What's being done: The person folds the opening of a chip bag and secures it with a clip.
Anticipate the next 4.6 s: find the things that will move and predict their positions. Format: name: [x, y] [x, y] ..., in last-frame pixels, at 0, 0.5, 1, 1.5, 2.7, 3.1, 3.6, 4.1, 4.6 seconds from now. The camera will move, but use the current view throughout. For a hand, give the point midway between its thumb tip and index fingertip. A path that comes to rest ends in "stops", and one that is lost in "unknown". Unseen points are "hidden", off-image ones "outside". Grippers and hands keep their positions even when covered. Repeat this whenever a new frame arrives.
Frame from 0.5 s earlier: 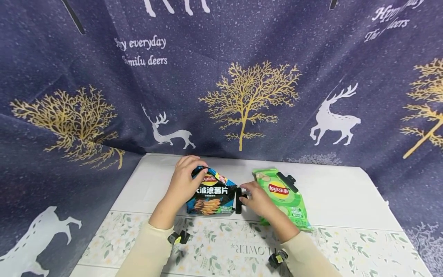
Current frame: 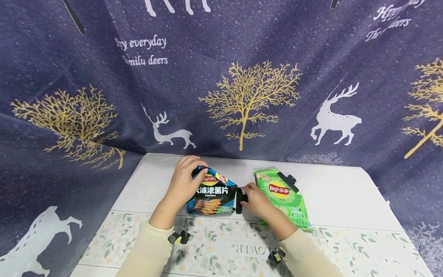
black bag clip: [240, 199] [240, 199] [239, 199] [238, 199] [237, 187] [237, 184] [237, 184] [237, 178] [235, 176]
right hand: [240, 196] [242, 199] [242, 201] [241, 200] [238, 184] [240, 181] [238, 181] [240, 177] [238, 176]

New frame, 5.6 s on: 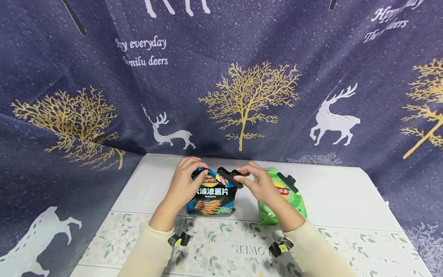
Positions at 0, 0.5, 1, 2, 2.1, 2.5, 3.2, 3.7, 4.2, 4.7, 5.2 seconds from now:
left hand: [207, 171] [207, 170] [207, 170] [207, 169] [206, 167] [194, 157] [186, 160] [187, 164] [187, 166] [190, 170] [192, 170]
right hand: [234, 176] [229, 176] [227, 176] [227, 175] [227, 175] [227, 174] [230, 177] [230, 180] [231, 184] [230, 189] [232, 193]

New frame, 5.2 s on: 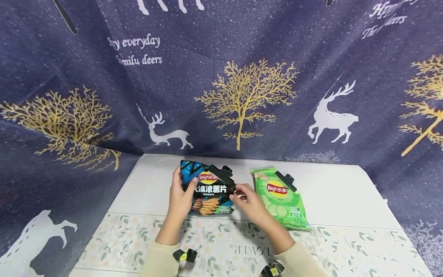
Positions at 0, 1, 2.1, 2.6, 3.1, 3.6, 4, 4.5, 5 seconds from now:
black and blue chip bag: [208, 190] [210, 187] [213, 187] [214, 189] [216, 191] stops
left hand: [189, 171] [189, 172] [194, 175] [195, 177] [198, 182] [199, 183] [199, 184] [201, 185] [202, 187]

